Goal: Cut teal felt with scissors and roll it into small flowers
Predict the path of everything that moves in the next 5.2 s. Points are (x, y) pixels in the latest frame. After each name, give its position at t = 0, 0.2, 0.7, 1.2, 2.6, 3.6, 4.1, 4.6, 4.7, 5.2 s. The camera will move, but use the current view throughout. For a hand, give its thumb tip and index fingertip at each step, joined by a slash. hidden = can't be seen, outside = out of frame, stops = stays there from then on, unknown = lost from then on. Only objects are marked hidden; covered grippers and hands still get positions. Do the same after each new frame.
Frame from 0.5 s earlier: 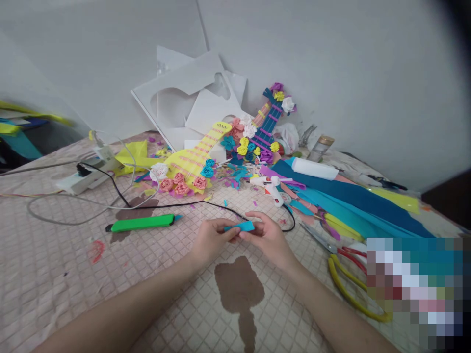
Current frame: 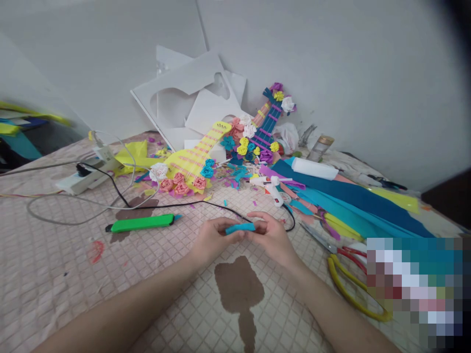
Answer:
small teal felt piece: (240, 227) (240, 227) (242, 223) (241, 218) (237, 226) (232, 225) (224, 219) (219, 218) (220, 218) (222, 221)
red and yellow handled scissors: (340, 259) (340, 259) (340, 259) (340, 259) (340, 259) (347, 261) (264, 279) (253, 277) stops
left hand: (245, 232)/(243, 230) (246, 232)/(242, 236) (244, 229)/(242, 236) (239, 223)/(241, 227) (242, 227)/(241, 231) (237, 227)/(228, 230) (228, 220)/(217, 224) (224, 217)/(213, 222) (225, 218)/(214, 223) (226, 221)/(216, 224)
right hand: (243, 233)/(247, 217) (243, 232)/(247, 217) (245, 230)/(248, 216) (252, 220)/(253, 212) (254, 216)/(254, 214) (348, 273)/(347, 255) (255, 271)/(254, 277) unknown

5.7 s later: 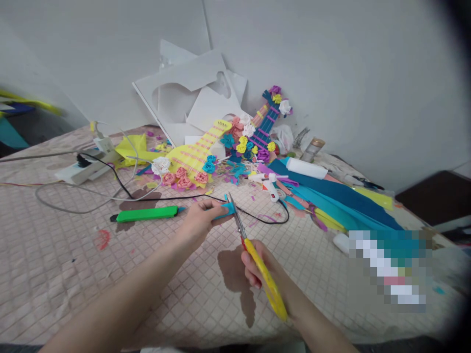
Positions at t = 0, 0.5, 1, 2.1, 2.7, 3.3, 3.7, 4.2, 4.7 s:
small teal felt piece: (227, 209) (228, 208) (228, 208) (229, 207) (225, 198) (223, 190) (235, 210) (244, 226) (245, 211)
red and yellow handled scissors: (253, 252) (253, 252) (253, 252) (252, 250) (255, 224) (259, 192) (257, 211) (257, 213) (273, 205)
left hand: (231, 208)/(222, 211) (231, 208)/(222, 211) (232, 208)/(222, 211) (232, 208)/(223, 211) (228, 195)/(222, 199) (224, 189)/(220, 194) (240, 213)/(243, 212) (248, 235)/(256, 224) (249, 220)/(246, 227)
right hand: (239, 251)/(243, 257) (240, 250)/(244, 255) (239, 250)/(244, 255) (245, 246)/(246, 252) (241, 219)/(249, 232) (257, 184)/(249, 197) (247, 212)/(246, 217) (243, 224)/(247, 225) (248, 208)/(255, 215)

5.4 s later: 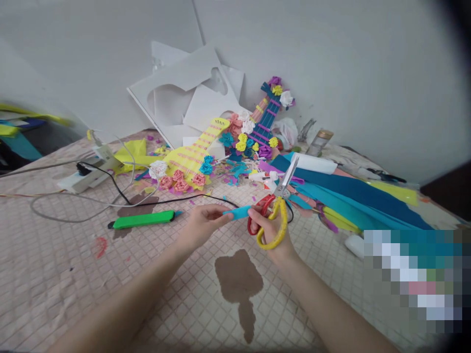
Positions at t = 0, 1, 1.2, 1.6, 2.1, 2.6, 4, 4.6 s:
small teal felt piece: (238, 213) (232, 216) (232, 216) (232, 218) (220, 208) (220, 182) (234, 177) (235, 177)
red and yellow handled scissors: (274, 208) (269, 210) (269, 209) (269, 210) (257, 215) (252, 222) (255, 219) (255, 219)
left hand: (234, 216)/(232, 221) (238, 219)/(241, 218) (238, 220)/(240, 217) (238, 219)/(240, 219) (230, 209)/(228, 211) (230, 182)/(228, 183) (244, 179)/(243, 179) (244, 178)/(243, 180)
right hand: (250, 209)/(261, 207) (243, 215)/(252, 211) (243, 214)/(254, 211) (242, 216)/(255, 211) (240, 220)/(247, 217) (236, 233)/(241, 224) (240, 224)/(246, 220) (241, 221)/(246, 221)

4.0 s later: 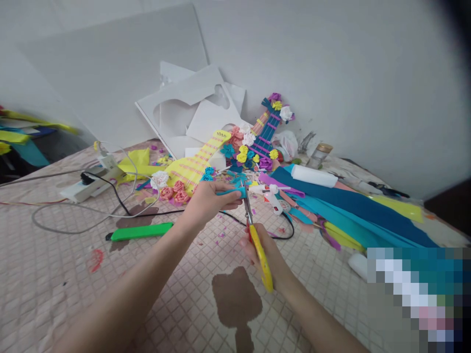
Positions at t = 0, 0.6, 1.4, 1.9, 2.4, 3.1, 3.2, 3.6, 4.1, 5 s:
small teal felt piece: (234, 192) (235, 192) (234, 191) (234, 191) (234, 191) (226, 192) (228, 192) (228, 203) (235, 227) (235, 236)
red and yellow handled scissors: (255, 235) (254, 236) (254, 235) (255, 234) (254, 233) (263, 225) (268, 223) (298, 240) (325, 261) (320, 259)
left hand: (243, 194)/(243, 195) (243, 194)/(243, 196) (244, 194)/(243, 195) (243, 193)/(243, 194) (244, 192)/(241, 194) (239, 192)/(233, 193) (239, 195)/(234, 195) (239, 207)/(234, 206) (247, 233)/(242, 234) (240, 241)/(237, 245)
right hand: (238, 240)/(245, 236) (240, 237)/(246, 237) (240, 235)/(247, 237) (240, 235)/(247, 237) (240, 233)/(248, 237) (269, 208)/(254, 230) (265, 210)/(254, 233) (285, 249)/(291, 241) (321, 254)/(318, 241) (242, 238)/(239, 235)

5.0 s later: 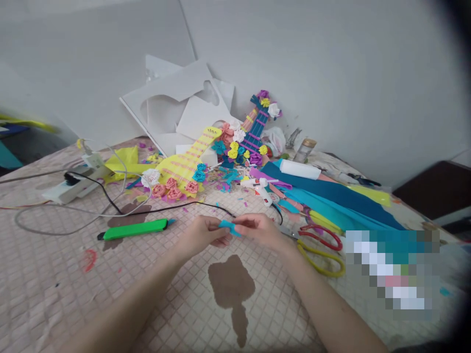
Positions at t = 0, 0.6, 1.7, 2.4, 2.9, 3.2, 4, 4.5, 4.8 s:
small teal felt piece: (228, 227) (232, 237) (236, 232) (234, 238) (231, 240) (233, 239) (236, 231) (230, 237) (232, 242)
left hand: (233, 231)/(230, 236) (231, 230)/(227, 242) (235, 228)/(235, 226) (235, 225)/(235, 231) (232, 225)/(234, 232) (233, 225)/(235, 233) (233, 225)/(233, 230) (242, 240)/(238, 228) (232, 238)/(237, 225)
right hand: (235, 228)/(232, 226) (232, 232)/(233, 237) (236, 227)/(236, 230) (236, 229)/(237, 232) (235, 231)/(235, 234) (235, 230)/(235, 234) (236, 230)/(235, 230) (235, 233)/(234, 235) (236, 232)/(236, 236)

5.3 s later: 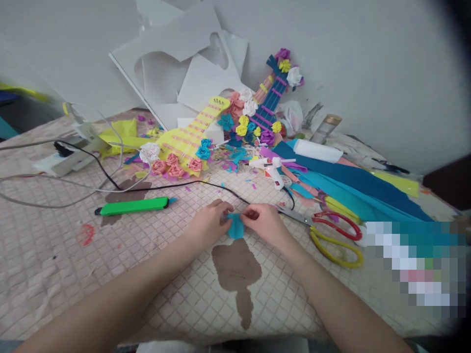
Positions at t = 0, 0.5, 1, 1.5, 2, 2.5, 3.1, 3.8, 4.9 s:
left hand: (229, 220)/(234, 214) (230, 221)/(237, 221) (229, 221)/(238, 218) (230, 222)/(238, 221) (229, 222)/(236, 223) (229, 221)/(236, 217) (230, 222)/(237, 224) (230, 223)/(233, 224) (232, 216)/(237, 215)
right hand: (240, 217)/(240, 221) (241, 219)/(239, 223) (241, 221)/(238, 225) (242, 222)/(238, 225) (240, 222)/(236, 230) (240, 221)/(234, 226) (242, 222)/(238, 231) (243, 225)/(247, 237) (240, 219)/(240, 223)

